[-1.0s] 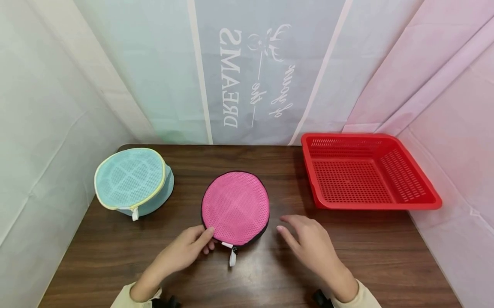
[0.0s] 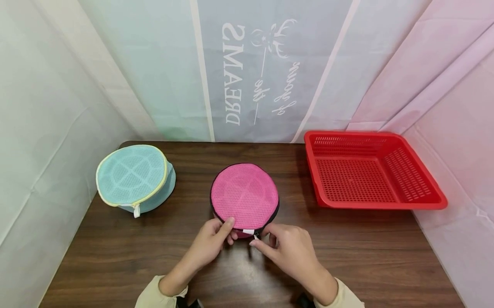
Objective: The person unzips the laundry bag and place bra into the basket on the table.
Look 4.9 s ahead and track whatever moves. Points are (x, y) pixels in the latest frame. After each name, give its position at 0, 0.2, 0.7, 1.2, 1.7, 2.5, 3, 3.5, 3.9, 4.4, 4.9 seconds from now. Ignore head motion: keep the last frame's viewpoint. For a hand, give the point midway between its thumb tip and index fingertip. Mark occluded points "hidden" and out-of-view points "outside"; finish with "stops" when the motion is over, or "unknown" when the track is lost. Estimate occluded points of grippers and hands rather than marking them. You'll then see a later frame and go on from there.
right hand: (262, 245) (263, 242) (264, 242) (262, 241) (258, 242) (259, 241) (261, 241) (272, 236) (281, 233) (293, 225) (297, 216)

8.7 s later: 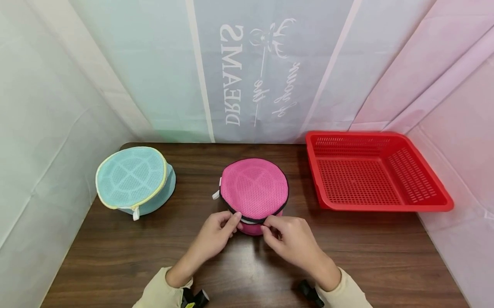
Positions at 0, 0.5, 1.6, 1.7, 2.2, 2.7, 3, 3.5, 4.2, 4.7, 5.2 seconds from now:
left hand: (244, 224) (249, 228) (250, 231) (250, 231) (250, 231) (251, 232) (250, 232) (248, 231) stops
right hand: (271, 235) (263, 238) (262, 239) (262, 239) (264, 237) (265, 237) (269, 236) (279, 232) (301, 223) (305, 212) (306, 201)

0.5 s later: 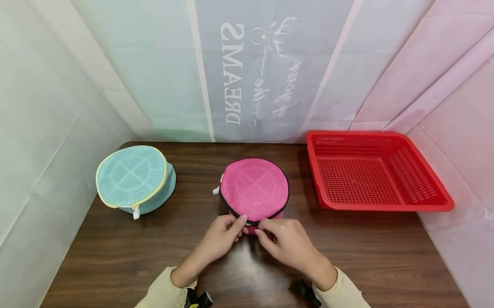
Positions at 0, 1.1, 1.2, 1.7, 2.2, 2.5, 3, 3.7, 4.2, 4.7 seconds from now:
right hand: (264, 237) (262, 238) (263, 238) (264, 237) (266, 236) (269, 236) (280, 231) (301, 222) (305, 212) (307, 200)

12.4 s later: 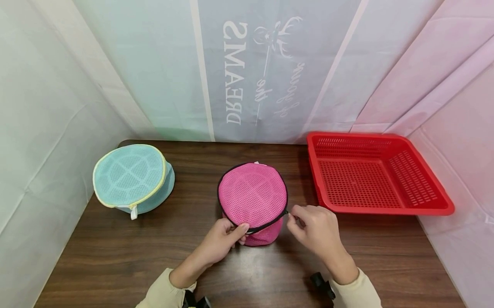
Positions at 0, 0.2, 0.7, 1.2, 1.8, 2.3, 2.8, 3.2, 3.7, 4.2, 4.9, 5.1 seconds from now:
left hand: (249, 237) (249, 237) (248, 236) (249, 237) (247, 231) (244, 225) (235, 219) (232, 222) (240, 231) (249, 235) (254, 238) (254, 240)
right hand: (302, 221) (305, 213) (306, 208) (303, 206) (301, 212) (301, 220) (295, 229) (292, 231) (289, 234) (281, 239) (274, 244) (272, 244)

